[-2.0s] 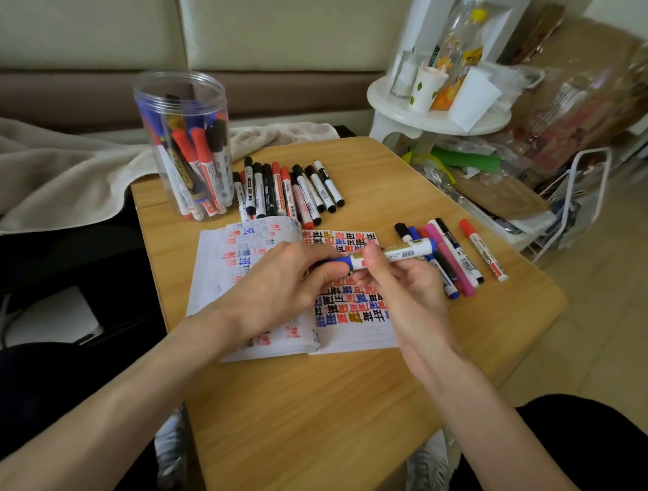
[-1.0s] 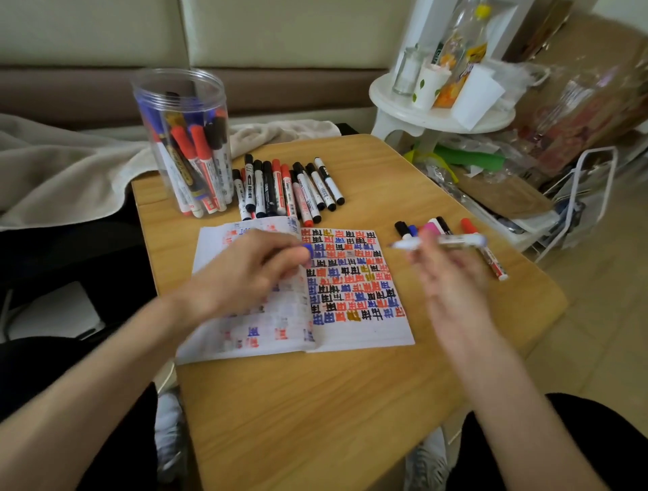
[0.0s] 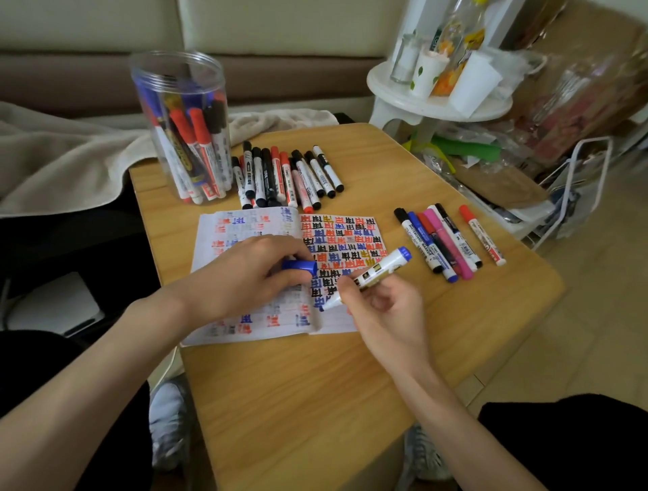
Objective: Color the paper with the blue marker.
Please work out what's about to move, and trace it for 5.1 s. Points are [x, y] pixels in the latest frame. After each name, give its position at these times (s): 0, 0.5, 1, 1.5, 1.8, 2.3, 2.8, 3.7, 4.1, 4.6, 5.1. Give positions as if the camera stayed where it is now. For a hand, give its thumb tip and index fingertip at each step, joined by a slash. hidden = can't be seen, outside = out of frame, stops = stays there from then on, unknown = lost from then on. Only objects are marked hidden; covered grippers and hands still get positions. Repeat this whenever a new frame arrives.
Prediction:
blue marker with white and gold barrel: [371, 276] [366, 282] [371, 285] [369, 286] [362, 289] [367, 286] [365, 286] [370, 284] [369, 285] [390, 265] [358, 264]
left hand: [311, 274]/[312, 268] [313, 274]/[312, 268] [314, 278]/[312, 270] [314, 279]/[312, 270] [313, 278]/[312, 270] [313, 279]/[311, 271] [313, 280]/[311, 270] [312, 282]/[311, 273] [312, 282]/[311, 273] [320, 280]/[323, 267] [319, 268]/[319, 256]
right hand: [339, 280]/[346, 293] [336, 285]/[342, 297] [339, 286]/[347, 296] [338, 292]/[344, 296] [332, 294]/[339, 301] [339, 286]/[345, 293] [335, 289]/[340, 293] [338, 288]/[346, 297] [336, 295]/[343, 299] [358, 269]/[361, 259] [370, 259]/[369, 248]

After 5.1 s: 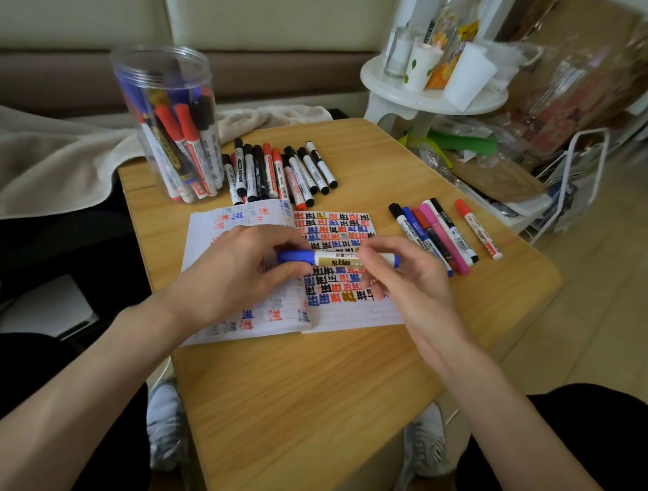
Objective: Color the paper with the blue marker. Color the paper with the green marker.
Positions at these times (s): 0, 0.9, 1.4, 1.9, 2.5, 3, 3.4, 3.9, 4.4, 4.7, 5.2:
blue marker with white and gold barrel: [341, 259] [343, 255] [342, 257] [411, 231] [408, 229] [407, 238] stops
blue marker cap: [297, 257] [298, 249] [304, 240] [393, 213] stops
white marker with green band: [321, 164] [321, 164] [321, 164] [321, 164] [321, 164] [321, 164] [316, 159] [334, 163] [357, 216] [368, 234] [466, 211]
white marker cap: [310, 147] [310, 147] [310, 147] [310, 147] [310, 147] [310, 147] [308, 145] [311, 156] [306, 223] [321, 241] [278, 208]
left hand: [310, 266]/[311, 253] [305, 253]/[313, 244] [311, 251]/[320, 235] [319, 252]/[321, 220] [307, 242]/[311, 203] [283, 217]/[283, 189] [271, 208]/[271, 179] [285, 209]/[289, 183] [320, 226]/[321, 218] [334, 247]/[335, 244] [284, 209]/[280, 232]
right hand: [363, 255]/[362, 244] [353, 265]/[353, 246] [338, 275]/[341, 259] [400, 243]/[415, 241] [379, 232]/[392, 228] [329, 204]/[335, 192] [324, 168]/[332, 168] [353, 168]/[360, 163] [394, 208]/[388, 211] [362, 232]/[353, 236] [451, 204]/[441, 208]

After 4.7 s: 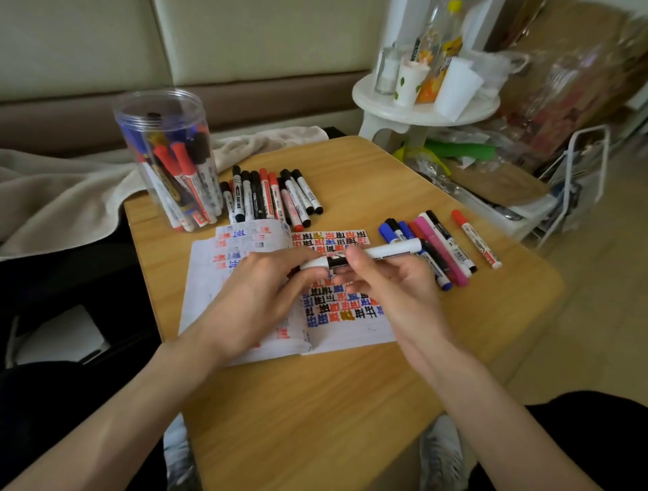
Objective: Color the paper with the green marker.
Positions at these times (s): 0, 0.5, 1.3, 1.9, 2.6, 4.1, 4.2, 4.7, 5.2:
white marker with green band: [359, 255] [454, 227] [359, 293] [355, 296] [355, 297] [356, 297] [355, 299] [356, 297] [360, 294]
white marker cap: [315, 263] [271, 235] [284, 287] [284, 290] stops
left hand: [327, 269]/[329, 266] [275, 237]/[274, 259] [297, 290]/[299, 289] [299, 293]/[299, 293] stops
right hand: [353, 253]/[346, 257] [439, 221]/[431, 225] [331, 305]/[329, 302] [328, 308]/[329, 305] [327, 310]/[328, 309] [326, 309]/[326, 306] [325, 312]/[326, 312] [326, 312]/[327, 309] [330, 309]/[331, 305]

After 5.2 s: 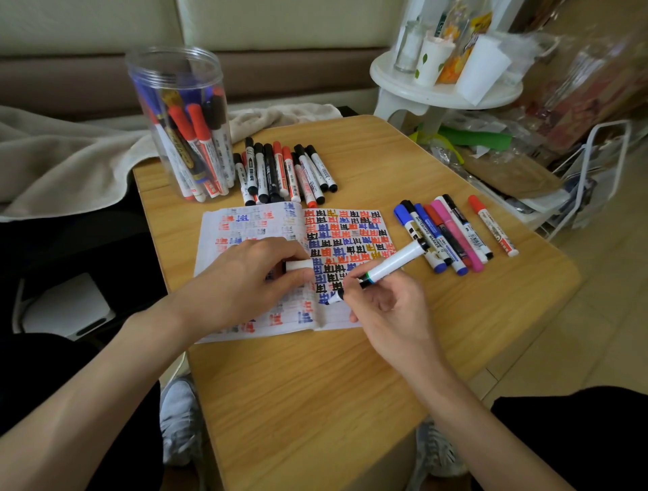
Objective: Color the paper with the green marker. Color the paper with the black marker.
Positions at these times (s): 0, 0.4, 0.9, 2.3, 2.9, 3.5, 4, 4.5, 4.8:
white marker with green band: [378, 271] [389, 260] [394, 247] [361, 239] [412, 228] [414, 230] [406, 231] stops
white marker cap: [300, 265] [304, 264] [318, 258] [305, 236] [390, 211] [394, 216] stops
black whiteboard marker: [321, 168] [321, 168] [321, 168] [321, 168] [321, 168] [321, 168] [321, 168] [319, 165] [346, 165]
black marker cap: [310, 150] [310, 150] [310, 150] [310, 150] [310, 150] [310, 150] [310, 150] [309, 148] [323, 165]
left hand: [314, 271]/[313, 266] [310, 271]/[317, 259] [325, 264]/[324, 263] [316, 240]/[319, 234] [314, 233]/[324, 213] [312, 232]/[324, 217] [291, 217]/[302, 207] [278, 215]/[290, 205] [291, 219]/[303, 209]
right hand: [344, 286]/[346, 281] [356, 270]/[354, 268] [354, 258]/[353, 250] [368, 256]/[365, 241] [402, 241]/[413, 249] [393, 243]/[410, 231] [317, 202]/[328, 190] [331, 178]/[335, 187] [359, 163]/[367, 161]

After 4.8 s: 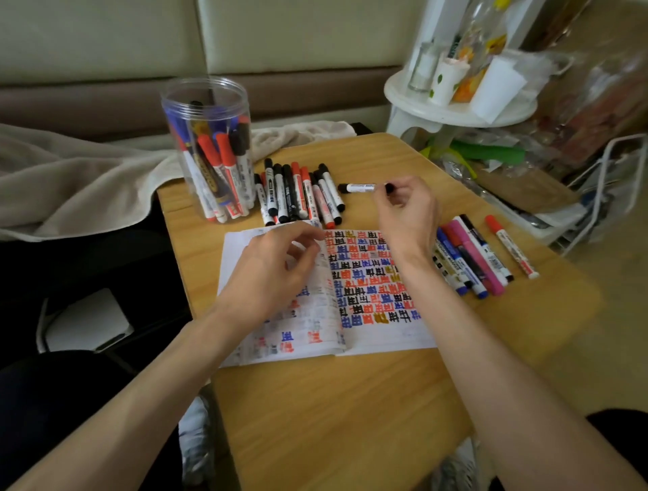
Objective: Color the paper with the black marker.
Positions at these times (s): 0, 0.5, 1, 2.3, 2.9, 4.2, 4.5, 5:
black whiteboard marker: [366, 188] [390, 241] [420, 277] [454, 272] [411, 290] [395, 302] [401, 301] [401, 300]
black marker cap: [343, 188] [343, 248] [377, 277] [330, 288] stops
left hand: [314, 243]/[325, 234] [363, 250]/[358, 231] [384, 281]/[377, 269] [338, 292]/[338, 287] stops
right hand: [379, 186]/[387, 184] [431, 231]/[426, 230] [418, 266]/[402, 274] [442, 270]/[428, 270] [384, 298]/[384, 294] [362, 313]/[369, 309] [368, 312]/[373, 307] [368, 314]/[374, 308]

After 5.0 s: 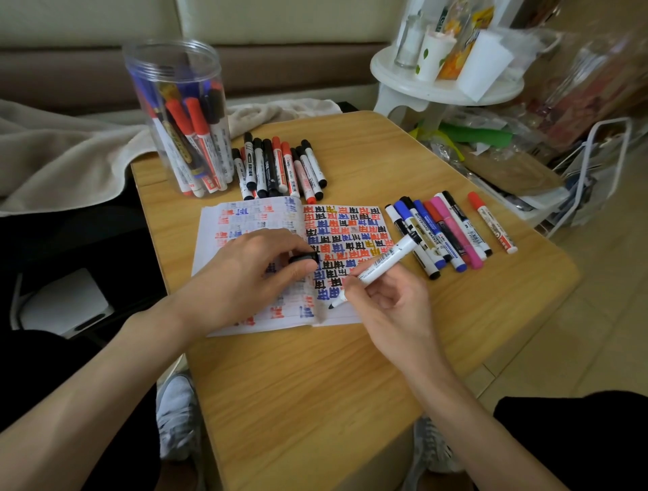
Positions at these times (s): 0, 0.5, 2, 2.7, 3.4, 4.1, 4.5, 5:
black whiteboard marker: [377, 269] [372, 269] [379, 267] [394, 254] [382, 244] [361, 259] [359, 259] [357, 251]
black marker cap: [305, 258] [305, 258] [308, 258] [313, 256] [312, 249] [308, 252] [311, 251] [310, 243]
left hand: [314, 263]/[314, 257] [315, 263]/[315, 257] [317, 259]/[315, 260] [318, 266]/[322, 252] [320, 256]/[326, 242] [318, 256]/[325, 244] [314, 252]/[320, 249] [321, 248]/[330, 235]
right hand: [345, 285]/[350, 278] [340, 282]/[344, 275] [346, 281]/[350, 276] [365, 261]/[369, 244] [384, 232]/[362, 242] [365, 267]/[362, 251] [362, 268]/[361, 248] [363, 264]/[359, 243]

